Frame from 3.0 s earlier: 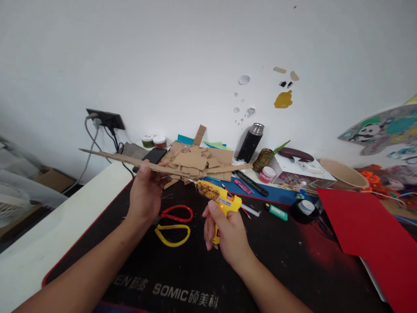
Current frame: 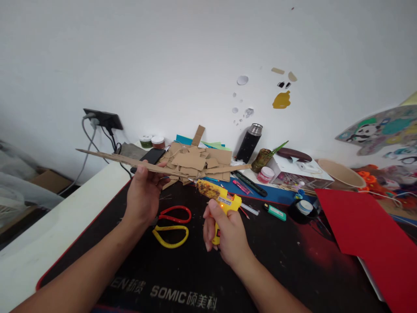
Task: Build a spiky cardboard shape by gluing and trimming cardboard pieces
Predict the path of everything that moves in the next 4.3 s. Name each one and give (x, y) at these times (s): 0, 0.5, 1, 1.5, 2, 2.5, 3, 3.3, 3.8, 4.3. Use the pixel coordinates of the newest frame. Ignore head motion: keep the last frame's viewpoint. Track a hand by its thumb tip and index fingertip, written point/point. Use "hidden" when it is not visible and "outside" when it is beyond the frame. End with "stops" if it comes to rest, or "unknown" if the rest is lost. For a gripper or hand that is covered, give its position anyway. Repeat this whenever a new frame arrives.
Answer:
spiky cardboard cutout: (143, 165) (143, 165) (134, 162) (137, 163) (141, 164) (158, 170) (164, 173) stops
yellow hot glue gun: (221, 197) (222, 196) (210, 199) (204, 204) (203, 208) (205, 210) stops
left hand: (144, 164)/(151, 162) (144, 165)/(151, 162) (138, 162)/(144, 160) (143, 164)/(147, 162) (147, 165)/(151, 163) (166, 172)/(167, 170) (173, 175)/(176, 174) (173, 176)/(176, 175) (174, 177)/(176, 176) (172, 176)/(173, 172)
right hand: (211, 197)/(204, 219) (213, 196)/(204, 216) (207, 194)/(195, 208) (197, 200)/(191, 212) (203, 205)/(211, 221) (202, 204)/(205, 193) (205, 203)/(204, 199) (208, 201)/(205, 202) stops

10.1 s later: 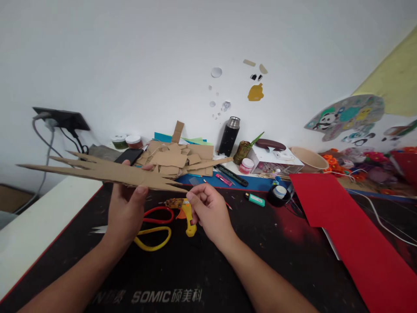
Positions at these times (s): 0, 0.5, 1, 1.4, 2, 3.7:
spiky cardboard cutout: (121, 175) (120, 174) (120, 172) (121, 171) (126, 171) (128, 172)
left hand: (145, 182)/(130, 161) (145, 182)/(130, 161) (134, 172)/(131, 167) (135, 172)/(133, 167) (140, 175)/(137, 165) (145, 176)/(141, 165)
right hand: (186, 193)/(190, 197) (187, 192)/(191, 198) (202, 181)/(203, 190) (197, 181)/(206, 203) (185, 196)/(189, 189) (191, 192)/(188, 194)

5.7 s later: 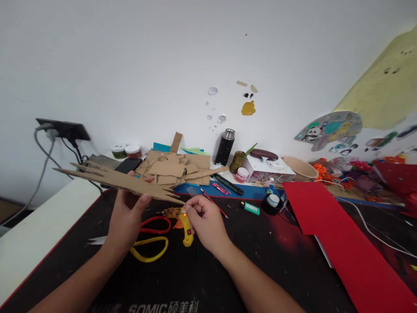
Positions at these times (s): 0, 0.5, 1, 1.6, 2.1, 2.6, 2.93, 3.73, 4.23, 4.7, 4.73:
right hand: (184, 207)/(186, 211) (187, 205)/(188, 209) (187, 200)/(181, 208) (183, 204)/(185, 210) (183, 207)/(185, 218) (195, 194)/(201, 216) (187, 201)/(184, 210) (194, 191)/(183, 211) (188, 198)/(186, 212) stops

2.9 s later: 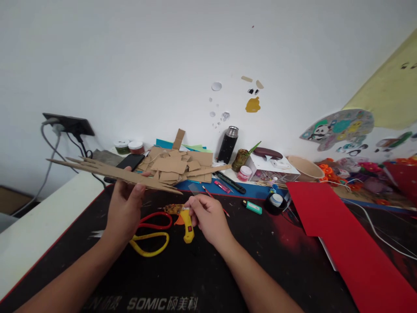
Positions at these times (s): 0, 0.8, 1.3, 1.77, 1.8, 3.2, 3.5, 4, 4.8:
spiky cardboard cutout: (124, 175) (127, 180) (128, 181) (123, 182) (124, 182) (123, 184) (123, 183) (120, 182) (133, 174)
left hand: (142, 179)/(135, 165) (152, 188)/(136, 167) (155, 190)/(138, 167) (155, 195)/(133, 164) (155, 195)/(133, 163) (154, 195)/(136, 164) (154, 196)/(133, 163) (153, 193)/(131, 162) (127, 170)/(148, 168)
right hand: (188, 197)/(185, 206) (195, 188)/(183, 207) (188, 194)/(186, 209) (186, 196)/(185, 211) (186, 196)/(185, 211) (185, 199)/(185, 212) (186, 199)/(185, 212) (190, 192)/(181, 209) (198, 188)/(193, 202)

